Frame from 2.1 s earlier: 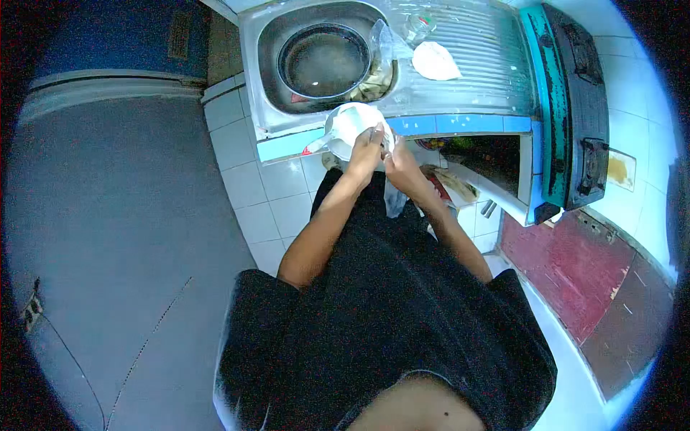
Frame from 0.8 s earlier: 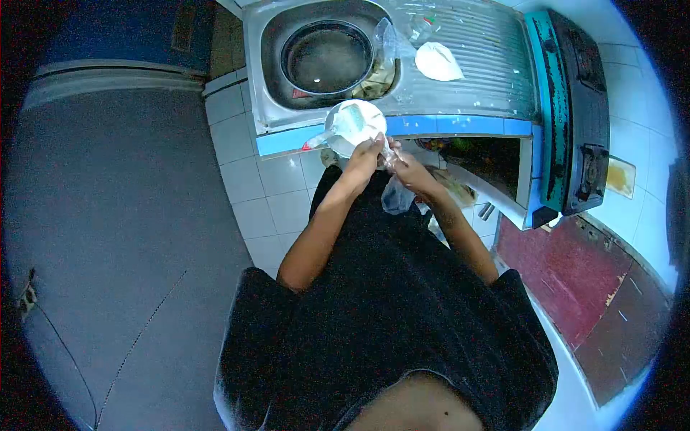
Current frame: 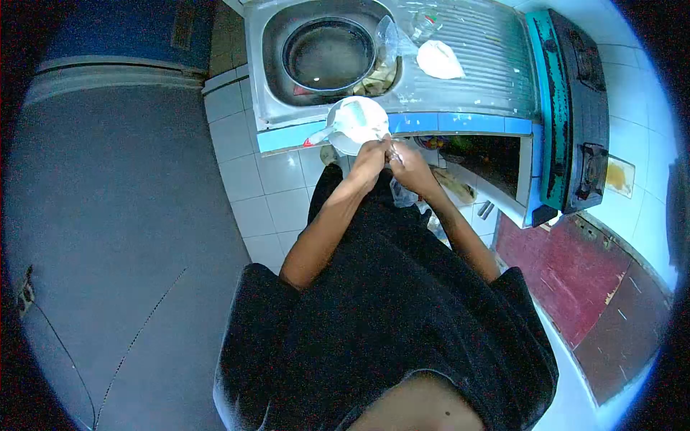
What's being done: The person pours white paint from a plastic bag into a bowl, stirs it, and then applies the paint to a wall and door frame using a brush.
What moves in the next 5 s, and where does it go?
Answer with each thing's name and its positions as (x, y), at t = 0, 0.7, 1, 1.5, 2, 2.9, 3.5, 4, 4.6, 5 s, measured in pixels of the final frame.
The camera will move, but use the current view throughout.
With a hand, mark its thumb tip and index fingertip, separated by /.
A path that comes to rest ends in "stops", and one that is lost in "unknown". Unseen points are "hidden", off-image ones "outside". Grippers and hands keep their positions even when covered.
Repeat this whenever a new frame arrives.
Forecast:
left hand: (389, 137)/(398, 145) (386, 131)/(394, 138) (387, 129)/(394, 134) (390, 130)/(394, 134) (387, 127)/(393, 132) (385, 123)/(393, 130) (380, 117)/(389, 125) (382, 113)/(396, 125) (380, 119)/(391, 123) (379, 116)/(388, 117)
right hand: (391, 155)/(388, 147) (386, 158)/(387, 153) (390, 159)/(388, 154) (390, 159)/(389, 155) (388, 160)/(387, 156) (384, 165)/(389, 164) (381, 171)/(388, 169) (385, 170)/(388, 170) (392, 162)/(393, 164) (389, 162)/(391, 164)

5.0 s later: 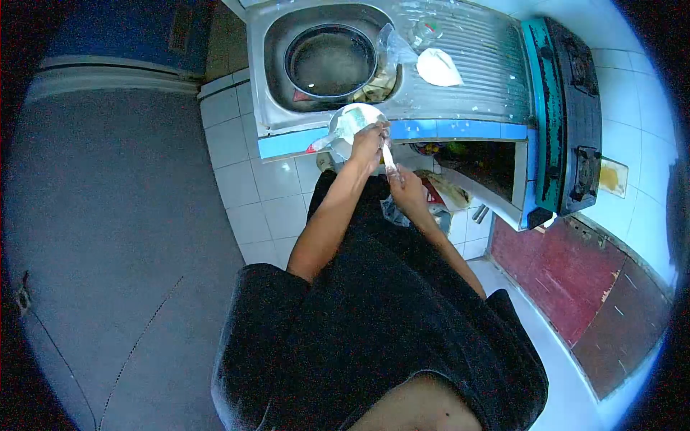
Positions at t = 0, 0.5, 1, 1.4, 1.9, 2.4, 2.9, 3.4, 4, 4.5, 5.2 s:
nearly empty clear plastic bag with paint residue: (392, 175) (389, 176) (396, 171) (398, 175) (399, 173) (397, 169) (396, 168) (397, 167) (401, 164) (408, 148) (429, 116)
left hand: (380, 123)/(388, 125) (377, 119)/(386, 121) (375, 124)/(389, 133) (398, 148)/(402, 153) (394, 136)/(400, 144) (390, 130)/(395, 136) (383, 123)/(390, 128) (382, 115)/(395, 127) (381, 114)/(396, 124) (383, 120)/(389, 130) (408, 106)/(407, 115)
right hand: (391, 169)/(392, 171) (388, 171)/(388, 175) (393, 159)/(390, 164) (397, 159)/(397, 154) (395, 162)/(396, 158) (396, 159)/(396, 161) (393, 162)/(397, 165) (395, 164)/(399, 166) (400, 166)/(404, 165) (410, 156)/(416, 155) (432, 126)/(432, 118)

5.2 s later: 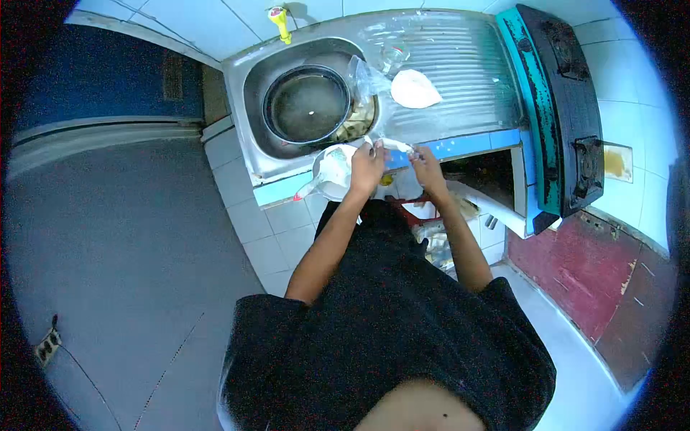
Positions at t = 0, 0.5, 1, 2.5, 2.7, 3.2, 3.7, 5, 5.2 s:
nearly empty clear plastic bag with paint residue: (403, 148) (433, 116) (437, 121) stops
plastic bag full of white paint: (411, 88) (411, 88) (418, 90) (365, 187) (350, 214) stops
left hand: (381, 142)/(383, 149) (404, 127)/(398, 135) (416, 95)/(414, 85) (372, 164)/(372, 159) (357, 176)/(355, 179) (357, 182)/(355, 188) (354, 180)/(350, 181) (359, 182)/(352, 184) (362, 182)/(354, 185)
right hand: (411, 154)/(411, 146) (429, 116)/(426, 110) (432, 123)/(432, 113) (371, 212)/(353, 160) (350, 230)/(341, 202) (348, 218)/(342, 218) stops

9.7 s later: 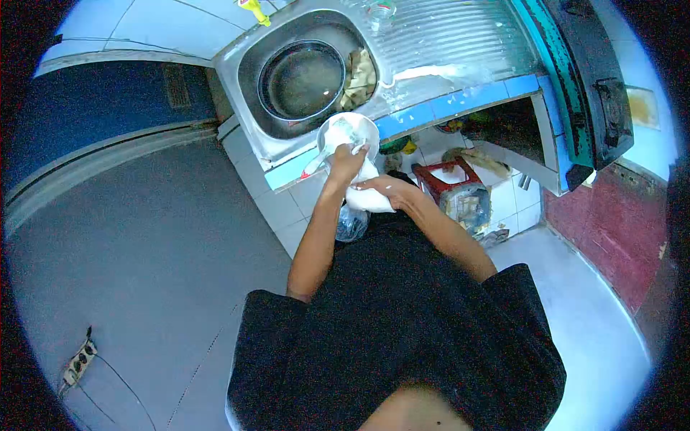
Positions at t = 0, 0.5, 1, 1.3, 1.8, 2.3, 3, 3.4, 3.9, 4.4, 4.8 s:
left hand: (372, 146)/(356, 149) (370, 147)/(357, 150) (368, 147)/(357, 149) (368, 146)/(358, 149) (368, 146)/(358, 149) (368, 146)/(358, 152) (366, 147)/(359, 152) (366, 148)/(357, 151) (362, 143)/(362, 147) (356, 139)/(358, 142) (356, 140)/(358, 143)
right hand: (354, 187)/(350, 188) (355, 185)/(351, 186) (355, 186)/(350, 188) (355, 185)/(352, 187) (356, 185)/(351, 187) (357, 186)/(353, 189) (355, 188)/(350, 189) (353, 188)/(348, 190) (357, 180)/(349, 186) (362, 188)/(358, 178) (365, 191)/(361, 174)

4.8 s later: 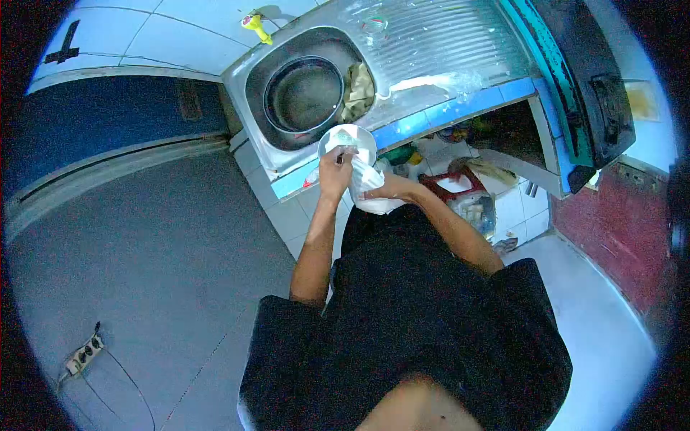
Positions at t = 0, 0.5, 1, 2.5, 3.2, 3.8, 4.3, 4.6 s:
plastic bag full of white paint: (367, 186) (369, 181) (386, 173) (409, 55) (405, 57) (403, 64) stops
clear glass mug with red and green print: (373, 29) (373, 29) (373, 29) (373, 29) (373, 29) (373, 29) (373, 29) (370, 51)
paintbrush with red-tipped handle: (314, 176) (314, 176) (314, 176) (314, 176) (314, 176) (314, 176) (314, 176) (315, 160)
left hand: (352, 150)/(355, 153) (349, 160)/(352, 160) (376, 166)/(378, 164) (407, 68)/(393, 60) (405, 90)/(405, 79) (385, 92)/(382, 89) (324, 116)/(323, 111) (300, 142)/(295, 138)
right hand: (362, 198)/(359, 182) (371, 198)/(368, 170) (388, 192)/(382, 162) (414, 83)/(423, 68) (418, 66)/(425, 61) (365, 49)/(364, 47) (379, 48)/(377, 45) (385, 71)/(383, 66)

